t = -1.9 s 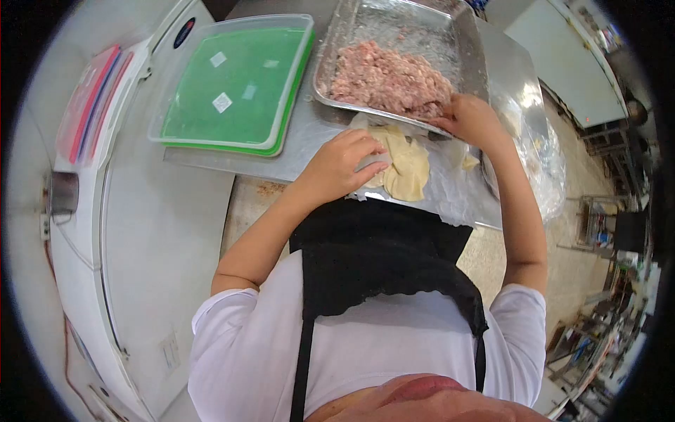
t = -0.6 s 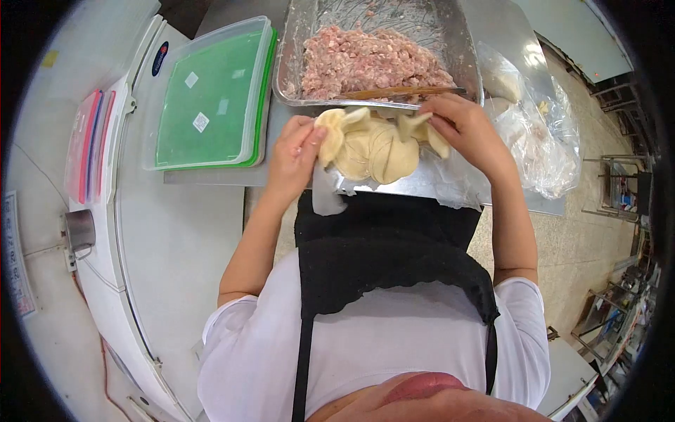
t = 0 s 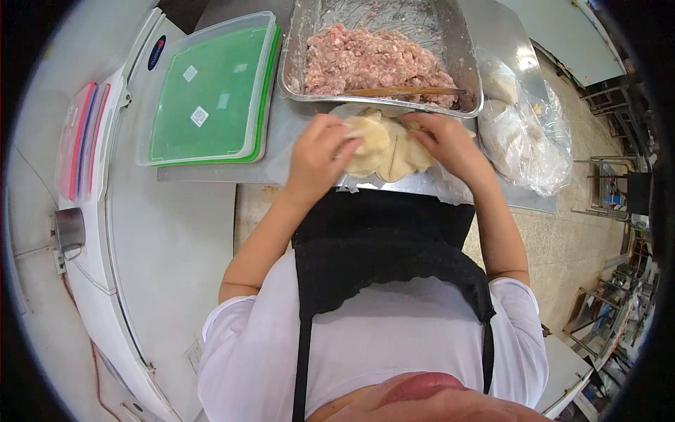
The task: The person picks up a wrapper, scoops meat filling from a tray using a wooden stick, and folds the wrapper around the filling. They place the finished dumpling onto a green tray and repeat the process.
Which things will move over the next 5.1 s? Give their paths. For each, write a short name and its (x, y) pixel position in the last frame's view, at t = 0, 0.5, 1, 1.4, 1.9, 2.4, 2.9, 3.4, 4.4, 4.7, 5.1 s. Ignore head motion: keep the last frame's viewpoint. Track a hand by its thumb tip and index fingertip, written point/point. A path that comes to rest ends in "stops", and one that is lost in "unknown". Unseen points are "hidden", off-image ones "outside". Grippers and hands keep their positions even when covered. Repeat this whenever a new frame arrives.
loose pile of wrappers: (385, 148) (383, 146) (392, 154) (392, 154) (392, 154) (392, 154) (392, 154) (399, 149) (406, 158) stops
clear plastic bag: (524, 139) (524, 139) (524, 139) (524, 139) (524, 139) (524, 139) (524, 139) (529, 142) (539, 155) stops
left hand: (353, 135)/(344, 123) (349, 120)/(349, 109) (386, 136)/(381, 102) (391, 139)/(384, 118) (373, 137)/(361, 133) (379, 134)/(385, 130) (372, 123)/(377, 124) (391, 138)/(392, 124) (516, 130)/(542, 127) (523, 127)/(529, 123) (522, 142)/(528, 140)
right hand: (414, 132)/(408, 117) (425, 133)/(422, 119) (431, 121)/(423, 128) (406, 132)/(401, 128) (466, 136)/(466, 125) (531, 135)/(528, 126) (532, 139)/(528, 126) (536, 155)/(537, 146) (531, 146)/(535, 131) (541, 140)/(536, 129) (541, 128)/(539, 119)

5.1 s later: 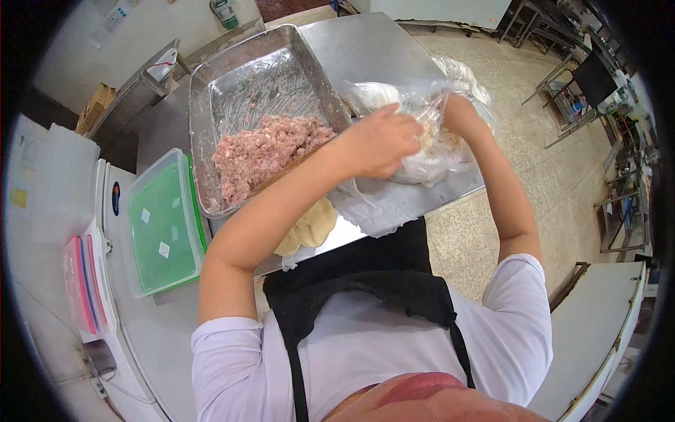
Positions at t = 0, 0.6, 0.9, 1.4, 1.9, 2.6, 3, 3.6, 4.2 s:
tall stack of round wrappers: hidden hidden hidden hidden hidden hidden hidden (405, 143) (449, 130)
clear plastic bag: (430, 142) (413, 142) (409, 136) (423, 138) (429, 137) (426, 140) (422, 140) (421, 132) (412, 136)
left hand: (403, 149)/(408, 144) (375, 160)/(373, 147) (373, 170)/(375, 156) (383, 181)/(389, 163) (393, 177)/(393, 162) (395, 161)/(395, 150) (395, 159)/(394, 149) (387, 159)/(387, 148) (355, 130)/(359, 116)
right hand: (441, 110)/(436, 104) (416, 120)/(418, 113) (383, 153)/(388, 128) (438, 132)/(443, 131) (415, 130)/(410, 118) (422, 163)/(420, 133) (430, 164)/(414, 125) (410, 157)/(401, 130) (452, 124)/(428, 108)

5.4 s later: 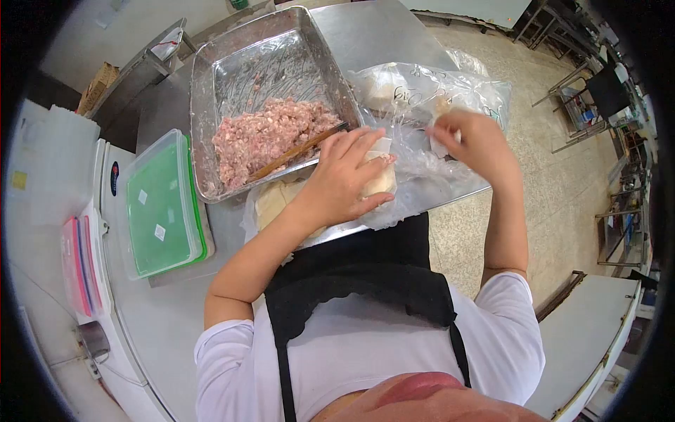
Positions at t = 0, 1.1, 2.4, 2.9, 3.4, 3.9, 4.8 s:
wooden stick: (298, 151) (298, 151) (298, 151) (290, 160) (290, 152) (315, 151) (318, 143)
tall stack of round wrappers: (374, 177) (360, 176) stops
clear plastic bag: (438, 111) (434, 123) (428, 125) stops
left hand: (385, 193)/(393, 155) (298, 189)/(300, 170) (174, 109)/(173, 104) (134, 152)/(134, 140) (237, 226)/(235, 210) (284, 218)/(277, 200) (310, 209)/(303, 191)
right hand: (431, 136)/(438, 128) (449, 136)/(447, 130) (300, 135)/(282, 110) (308, 144)/(309, 135) (306, 138)/(305, 131) (336, 143)/(342, 141) (334, 171)/(331, 182)

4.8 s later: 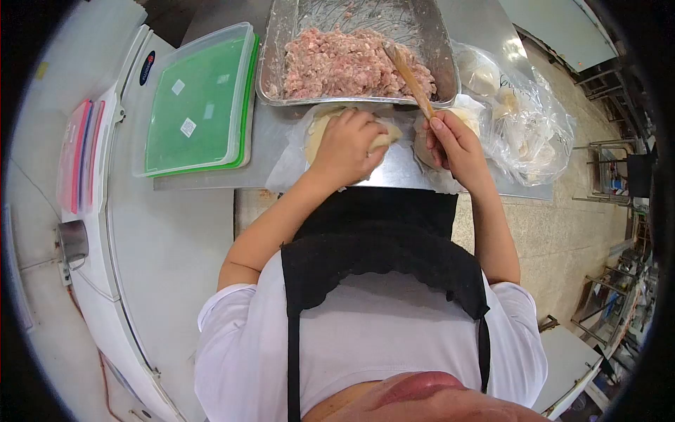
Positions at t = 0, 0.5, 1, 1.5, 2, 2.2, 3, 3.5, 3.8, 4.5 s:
wooden stick: (413, 87) (403, 85) (394, 81) (408, 62) (370, 91) (358, 100) (365, 98) (361, 92) (406, 83) (403, 77)
loose pile of wrappers: (348, 135) (344, 140) (344, 140) (343, 137) (348, 149) stops
left hand: (384, 147)/(383, 126) (315, 138)/(305, 122) (327, 135)/(324, 129) (330, 122)/(329, 105) (345, 128)/(341, 122) (323, 108)/(320, 106) (347, 129)/(345, 127) (350, 131)/(345, 125) (287, 106)/(281, 103) (329, 121)/(325, 116)
right hand: (434, 118)/(424, 127) (432, 122)/(422, 131) (432, 81)/(436, 83) (444, 74)/(449, 73) (371, 130)/(375, 129) (359, 132)/(373, 121) (356, 140)/(364, 136) (360, 132)/(361, 135) (384, 122)/(384, 124) (403, 125)/(416, 123)

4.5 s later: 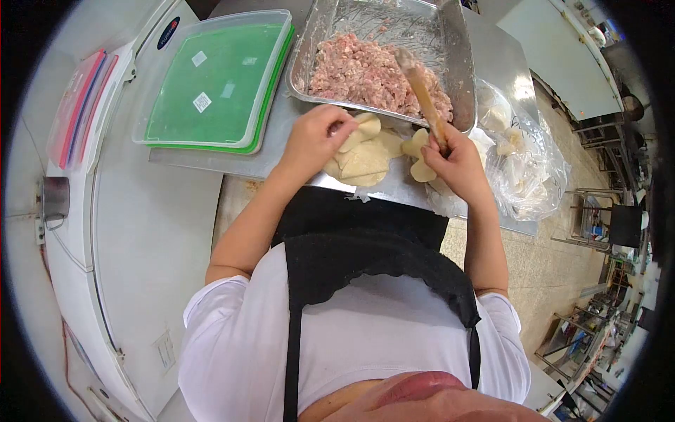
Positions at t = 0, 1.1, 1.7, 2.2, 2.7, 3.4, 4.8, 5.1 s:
wooden stick: (424, 100) (437, 123) (412, 101) (419, 91) (394, 99) (347, 90) (423, 63) (429, 63)
round dumpling wrapper: hidden hidden hidden hidden hidden (335, 135) (380, 53) (346, 35)
round dumpling wrapper: hidden hidden hidden hidden hidden hidden (387, 101) (405, 96)
left hand: (354, 127)/(351, 122) (360, 143)/(359, 136) (311, 77)/(316, 74) (347, 140)/(343, 124) (347, 149)/(344, 143) (342, 133)/(338, 127) (362, 32)/(378, 38) (320, 21)/(335, 16)
right hand: (425, 146)/(437, 146) (469, 119)/(480, 121) (430, 106)/(442, 106) (445, 89)/(456, 88) (412, 97)/(423, 101) (361, 90)/(375, 89) (406, 81)/(404, 82) (430, 75)/(418, 80)

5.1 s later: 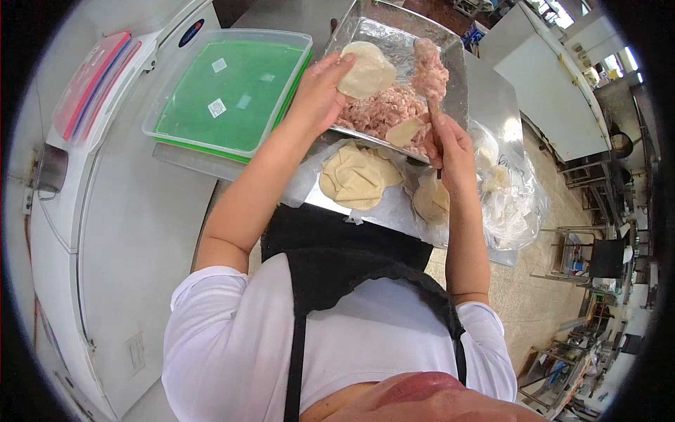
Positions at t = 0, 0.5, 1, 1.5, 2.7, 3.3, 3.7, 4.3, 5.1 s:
wooden stick: (432, 103) (407, 111) (393, 96) (403, 116) (402, 108) (441, 90) (403, 95) (444, 87) (419, 81)
round dumpling wrapper: (365, 70) (339, 73) (352, 70) (373, 98) (379, 92) (385, 80) (377, 79) (291, 45) (358, 36)
round dumpling wrapper: (405, 131) (390, 132) stops
left hand: (346, 53)/(358, 51) (311, 50)/(341, 48) (334, 41)/(355, 44) (384, 122)/(384, 103) (382, 109)/(381, 88) (391, 93)/(396, 70) (384, 101)/(381, 85) (295, 49)/(289, 18) (426, 119)/(437, 100)
right hand: (432, 114)/(421, 117) (427, 127)/(428, 118) (429, 115)/(426, 105) (426, 134)/(420, 126) (433, 126)/(427, 120) (471, 119)/(464, 111) (437, 118)/(435, 108) (460, 115)/(448, 113) (448, 107)/(445, 101)

